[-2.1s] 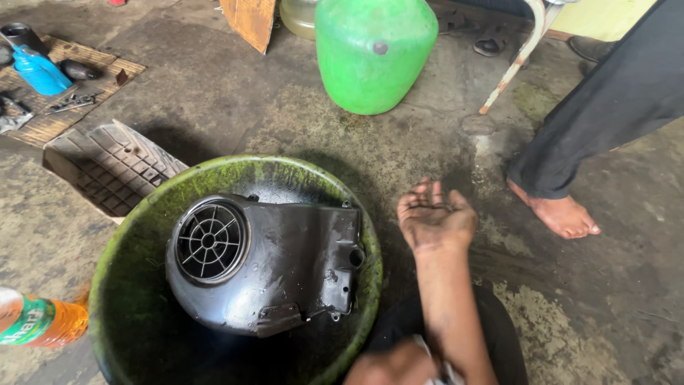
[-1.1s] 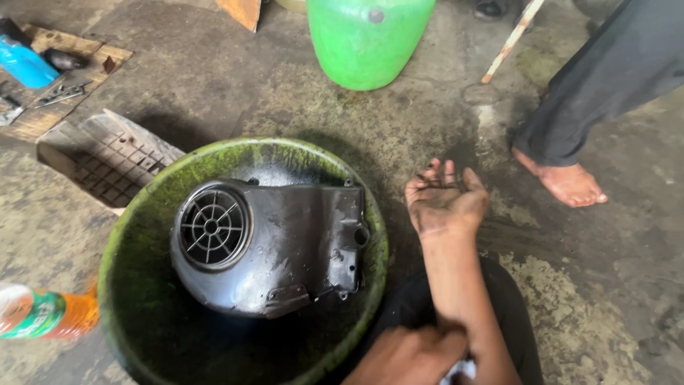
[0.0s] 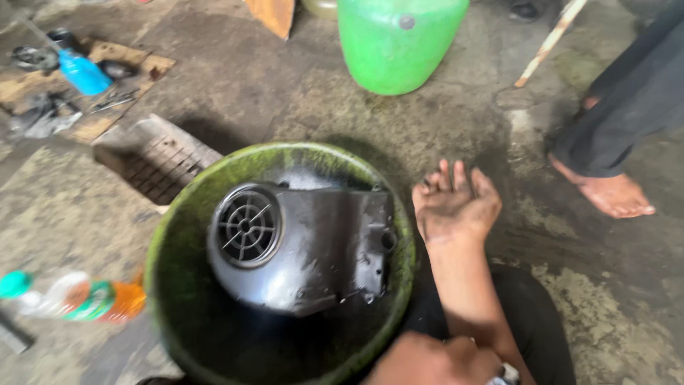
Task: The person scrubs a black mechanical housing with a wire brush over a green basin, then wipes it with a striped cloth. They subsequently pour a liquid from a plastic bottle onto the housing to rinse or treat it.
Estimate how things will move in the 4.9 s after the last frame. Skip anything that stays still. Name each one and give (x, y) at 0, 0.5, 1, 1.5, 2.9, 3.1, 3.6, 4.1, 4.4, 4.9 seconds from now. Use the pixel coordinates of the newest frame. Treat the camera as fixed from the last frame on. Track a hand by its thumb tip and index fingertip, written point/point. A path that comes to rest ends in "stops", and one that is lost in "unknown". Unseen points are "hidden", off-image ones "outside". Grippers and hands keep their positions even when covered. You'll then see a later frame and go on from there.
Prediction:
striped white cloth: (504, 375) (372, 246) (311, 219) (202, 200) (365, 235) (418, 199) (328, 383) stops
plastic bottle with teal cap and label: (83, 299) (83, 299) (83, 299) (83, 299) (83, 299) (83, 299) (83, 299) (83, 299) (83, 299) (57, 215)
left hand: (479, 373)/(479, 361) (375, 266)/(359, 245) (306, 223)/(275, 207) (165, 184)/(184, 208) (348, 271)/(327, 190) (263, 213)/(243, 160) (163, 193)/(190, 188) (114, 189)/(118, 200) (55, 263)/outside (38, 199)/outside
right hand: (477, 173)/(458, 168) (436, 182)/(348, 136) (361, 237)/(280, 200) (418, 215)/(308, 178) (359, 208)/(344, 178) (412, 180)/(405, 164) (415, 221)/(404, 207) (374, 211)/(379, 193) (363, 206)/(361, 197) (347, 215)/(319, 232)

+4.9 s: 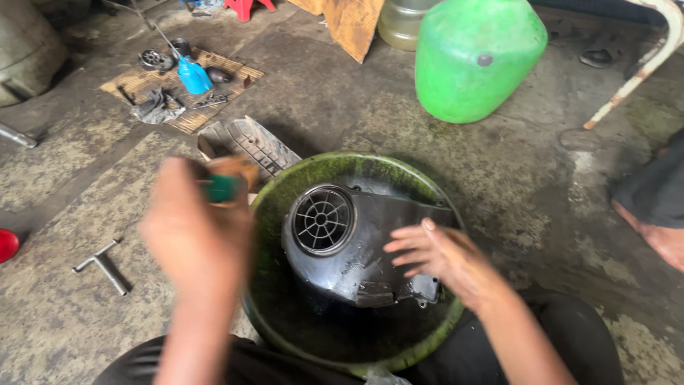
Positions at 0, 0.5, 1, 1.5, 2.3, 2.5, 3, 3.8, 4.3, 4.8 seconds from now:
black fan housing with round grille: (366, 246) (366, 246) (364, 286) (375, 256) (376, 254) (380, 254) (374, 252) (365, 239) (365, 240) (364, 245)
plastic bottle with teal cap and label: (227, 182) (479, 216) (461, 199) (476, 151) (486, 153) (494, 151) (502, 159) (526, 170) (523, 177) (512, 167)
left hand: (229, 168)/(204, 182) (461, 252)/(432, 227) (389, 279)/(373, 221) (394, 247)/(390, 212) (391, 231)/(397, 208) (381, 256)/(393, 203) (402, 211)/(387, 206) (399, 189)/(360, 209) (380, 198)/(356, 210) (379, 226)/(363, 211)
right hand: (431, 221)/(398, 233) (502, 196)/(468, 200) (460, 193)/(443, 196) (462, 164)/(469, 153) (464, 165)/(480, 152) (473, 163)/(487, 151) (481, 173)/(495, 164) (499, 177)/(531, 167) (516, 180)/(528, 169) (509, 170)/(517, 158)

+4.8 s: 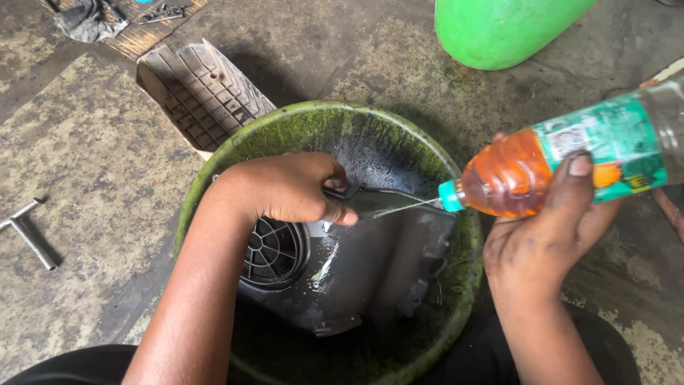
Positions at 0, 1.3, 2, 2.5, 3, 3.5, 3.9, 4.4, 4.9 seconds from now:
black fan housing with round grille: (337, 253) (346, 239) (342, 243) (339, 243) (340, 246) (335, 250) (338, 248) (334, 247) (324, 233)
plastic bottle with teal cap and label: (577, 155) (643, 152) (613, 143) (618, 144) (612, 149) (614, 148) (608, 151) (602, 152) (625, 173)
left hand: (360, 227)/(341, 194) (379, 272)/(351, 215) (422, 235)/(347, 219) (382, 187)/(357, 197) (404, 184)/(353, 203) (419, 243)/(379, 194) (386, 229)/(387, 189) (384, 196)/(389, 186) (357, 170)/(357, 159)
right hand: (584, 168)/(594, 142) (654, 158)/outside (595, 161)/(632, 146) (622, 147)/(635, 133) (621, 152)/(635, 147) (639, 141)/(625, 129) (625, 148)/(615, 142) (602, 166)/(618, 156) (622, 189)/(678, 181)

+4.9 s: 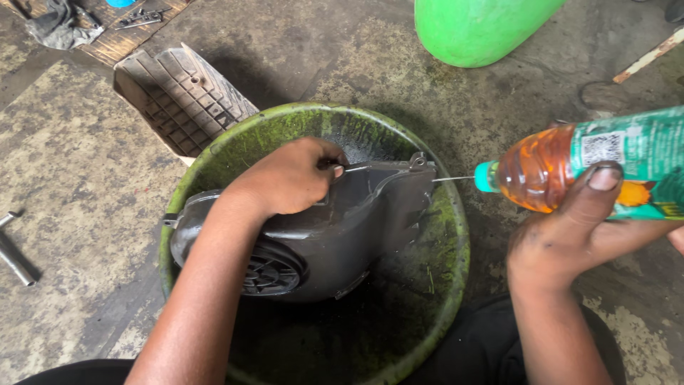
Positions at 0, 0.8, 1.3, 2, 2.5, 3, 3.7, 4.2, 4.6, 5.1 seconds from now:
black fan housing with round grille: (310, 235) (310, 237) (309, 237) (310, 236) (307, 235) (307, 234) (305, 224) (298, 217) stops
plastic bottle with teal cap and label: (598, 166) (610, 166) (613, 154) (615, 148) (615, 153) (611, 153) (591, 154) (581, 154) (587, 146) (591, 149)
left hand: (340, 171)/(340, 159) (333, 171)/(336, 159) (336, 171)/(336, 159) (339, 171)/(338, 157) (333, 170)/(336, 160) (335, 168)/(336, 159) (324, 160)/(328, 149) (312, 154)/(313, 138) (310, 155)/(314, 140) (308, 151)/(303, 135)
right hand: (596, 181)/(649, 171) (633, 190)/(682, 168) (656, 177)/(644, 159) (653, 159)/(656, 144) (644, 166)/(649, 161) (650, 173)/(666, 159) (621, 169)/(620, 152) (612, 170)/(616, 150) (641, 165)/(625, 131) (641, 173)/(659, 143)

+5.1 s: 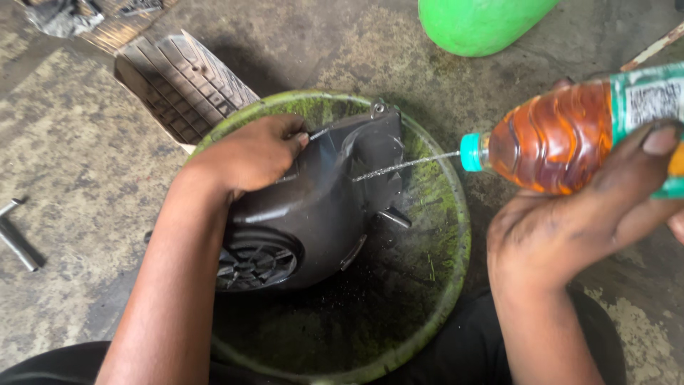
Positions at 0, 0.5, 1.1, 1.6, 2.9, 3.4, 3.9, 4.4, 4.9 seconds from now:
black fan housing with round grille: (297, 205) (331, 125) (319, 133) (317, 137) (320, 133) (323, 143) stops
plastic bottle with teal cap and label: (593, 134) (665, 145) (675, 153) outside (647, 143) (647, 141) (651, 137) (643, 138) (642, 131)
left hand: (304, 140)/(300, 124) (243, 107)/(267, 82) (231, 110)/(252, 84) (227, 125)/(255, 82) (236, 109)/(259, 85) (240, 116)/(266, 92) (248, 118)/(266, 101) (239, 125)/(262, 103) (237, 125)/(265, 92)
right hand: (644, 157)/(663, 127) outside outside outside (661, 164)/outside (673, 164)/outside (679, 165)/outside (664, 164)/outside (678, 152)/outside

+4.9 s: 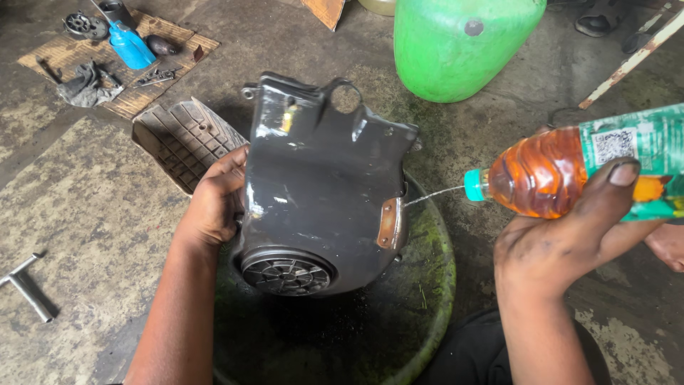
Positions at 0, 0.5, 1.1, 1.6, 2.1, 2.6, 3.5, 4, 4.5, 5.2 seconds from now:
black fan housing with round grille: (323, 189) (308, 205) (308, 202) (310, 203) (313, 206) (313, 206) (310, 219) stops
plastic bottle with teal cap and label: (588, 169) (627, 137) (606, 142) (597, 145) (590, 147) stops
left hand: (248, 179)/(271, 150) (243, 183)/(255, 168) (242, 183)/(253, 166) (245, 183)/(260, 167) (249, 188)/(267, 164) (251, 186)/(267, 168) (256, 190)/(267, 186) (253, 184)/(265, 186) stops
right hand: (616, 186)/(644, 170) (659, 151)/(617, 139) (628, 156)/(635, 136) (619, 161)/(639, 142) (608, 164)/(635, 146) (607, 161)/(638, 147) (606, 167)/(624, 146) (596, 161)/(621, 146) (593, 160)/(624, 145) (577, 158)/(631, 142)

